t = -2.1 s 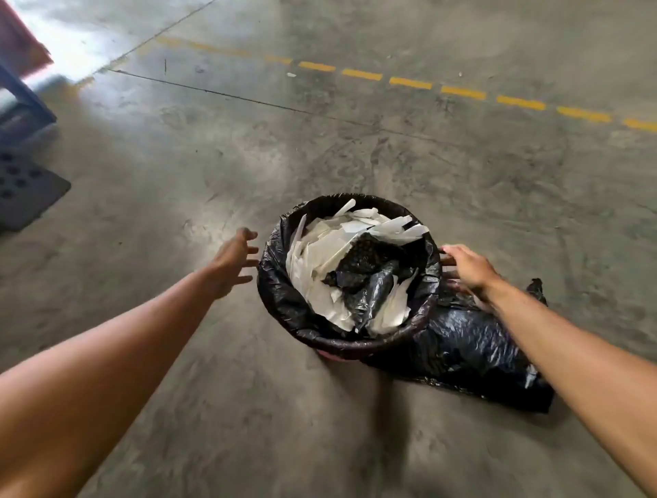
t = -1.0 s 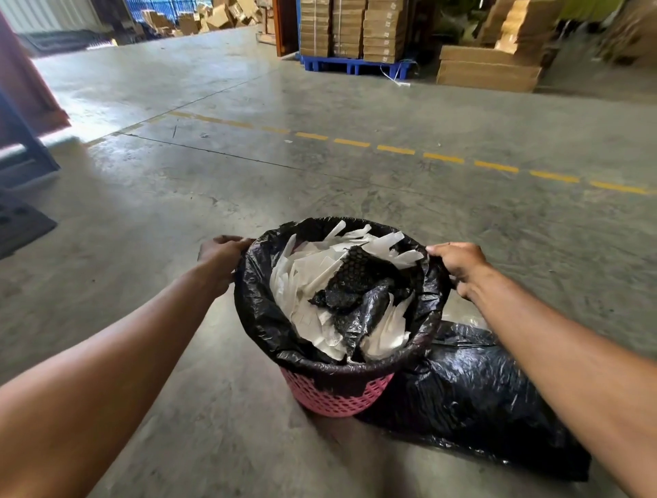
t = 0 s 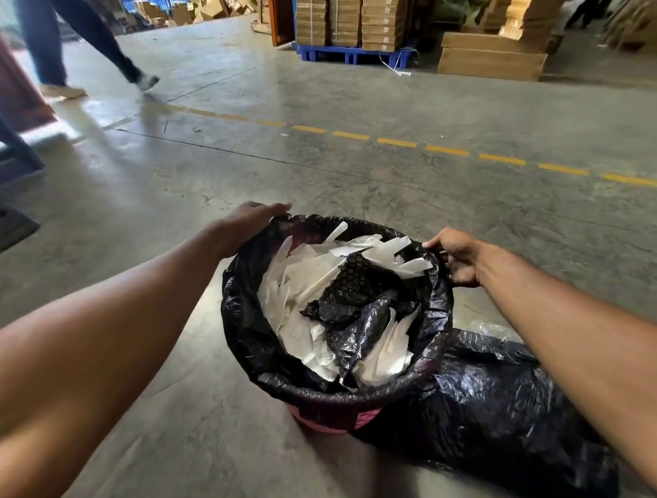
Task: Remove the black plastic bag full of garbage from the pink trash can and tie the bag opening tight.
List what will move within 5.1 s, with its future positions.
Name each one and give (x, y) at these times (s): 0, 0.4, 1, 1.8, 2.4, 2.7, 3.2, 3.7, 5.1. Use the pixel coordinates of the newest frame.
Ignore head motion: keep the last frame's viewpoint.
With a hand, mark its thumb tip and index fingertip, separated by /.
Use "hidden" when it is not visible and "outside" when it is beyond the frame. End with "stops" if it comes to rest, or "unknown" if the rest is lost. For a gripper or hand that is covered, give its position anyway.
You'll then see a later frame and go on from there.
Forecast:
filled black garbage bag: (339, 311) (338, 309) (341, 318) (343, 335) (351, 308) (353, 309) (352, 326) (344, 310) (351, 320)
left hand: (292, 208)/(287, 226) (299, 213)/(300, 214) (270, 248)/(261, 237) (200, 322)/(209, 318) (257, 162)/(269, 169) (325, 203)/(329, 179) (369, 244)/(373, 260) (354, 196)/(375, 218) (352, 275)/(348, 275)
right hand: (426, 250)/(421, 258) (428, 244)/(420, 242) (450, 267)/(454, 271) (486, 374)/(480, 343) (473, 164)/(470, 176) (435, 186)/(441, 196) (328, 219)/(329, 216) (384, 211)/(381, 204) (386, 251)/(377, 249)

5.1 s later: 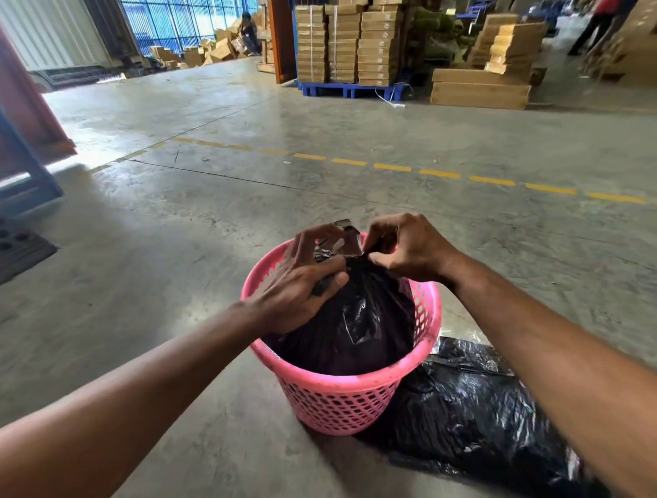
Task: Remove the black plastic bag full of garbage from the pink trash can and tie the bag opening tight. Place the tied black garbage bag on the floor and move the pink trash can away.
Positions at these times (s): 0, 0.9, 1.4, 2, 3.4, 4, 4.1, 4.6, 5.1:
filled black garbage bag: (344, 316) (338, 321) (343, 326) (337, 325) (338, 325) (342, 323) (343, 323) (341, 296) (225, 120)
left hand: (344, 276)/(342, 277) (310, 246)/(317, 270) (363, 263)/(361, 271) (331, 254)/(346, 267) (333, 278)/(331, 266) (341, 295)/(345, 266) (346, 309)/(347, 283) (333, 223)/(330, 216) outside
right hand: (374, 256)/(366, 254) (385, 279)/(389, 275) (354, 244)/(344, 232) (384, 262)/(378, 258) (350, 286)/(350, 283) (409, 252)/(418, 237) (421, 266)/(440, 256) (426, 290)/(425, 289) (427, 295)/(424, 288)

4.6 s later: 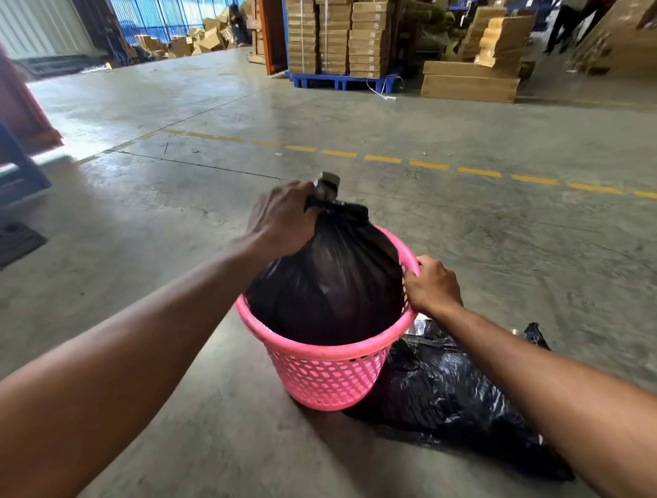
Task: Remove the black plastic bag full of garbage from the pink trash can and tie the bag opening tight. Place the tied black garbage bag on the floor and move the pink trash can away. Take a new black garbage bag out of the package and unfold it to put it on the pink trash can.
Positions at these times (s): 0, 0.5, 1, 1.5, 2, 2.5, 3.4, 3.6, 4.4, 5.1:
filled black garbage bag: (328, 277) (199, 96) (138, 250) (173, 312) (166, 322) (147, 309) stops
pink mesh trash can: (328, 320) (330, 315) (331, 314) (331, 308) (288, 302) stops
empty black garbage bag: (457, 398) (457, 398) (457, 398) (457, 398) (457, 398) (457, 398) (484, 400) (487, 405) (492, 409) (516, 185)
left hand: (319, 206)/(317, 199) outside (109, 162)/(100, 162) (162, 257)/(152, 258) (173, 258)/(156, 254) (363, 204)/(358, 196) (396, 390)/(381, 378) (415, 401)/(383, 366) (417, 396)/(400, 392) (501, 167)/(506, 156)
right hand: (409, 271)/(408, 271) (409, 275)/(408, 270) (408, 276)/(409, 269) (400, 284)/(402, 289) (364, 276)/(363, 279) (446, 254)/(453, 266) (588, 409)/(590, 420) (573, 413)/(566, 408) (575, 397)/(556, 390) (525, 180)/(493, 183)

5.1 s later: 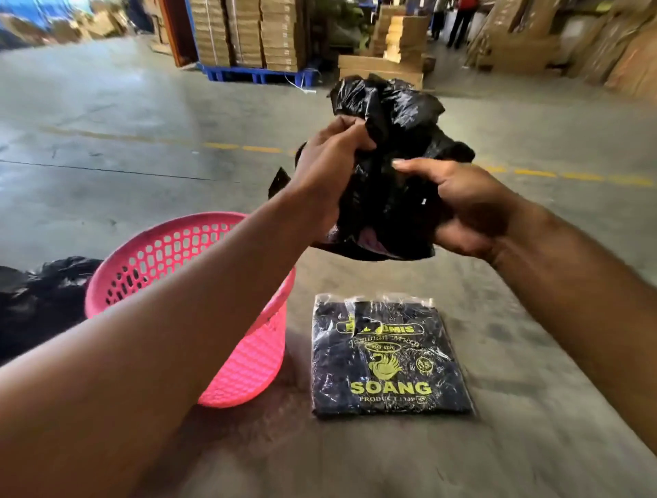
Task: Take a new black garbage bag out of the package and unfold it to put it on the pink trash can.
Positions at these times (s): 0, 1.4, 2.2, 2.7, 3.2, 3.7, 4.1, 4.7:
empty black garbage bag: (385, 169) (190, 268) (205, 286) (193, 296) (205, 295) (233, 294) (240, 292) (204, 302)
left hand: (374, 154)/(374, 143) (147, 264)/(148, 247) (9, 387)/(28, 373) (181, 241)/(202, 237) (188, 251)/(179, 255) (185, 303)/(182, 284) (155, 306)/(175, 264) (64, 387)/(79, 277)
right hand: (394, 164)/(374, 169) (230, 257)/(214, 243) (341, 305)/(328, 293) (198, 302)/(216, 278) (244, 291)/(284, 297) (297, 321)/(309, 282) (319, 324)/(320, 259) (313, 327)/(300, 245)

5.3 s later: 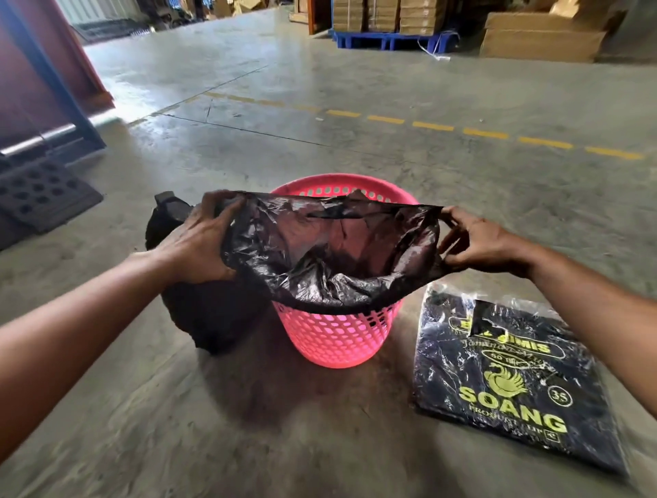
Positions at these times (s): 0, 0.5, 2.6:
empty black garbage bag: (334, 255) (340, 261) (345, 288)
left hand: (241, 280)/(242, 197) (265, 199)/(257, 201) (270, 198)/(266, 216)
right hand: (443, 262)/(431, 220) (413, 198)/(416, 218) (433, 215)/(431, 236)

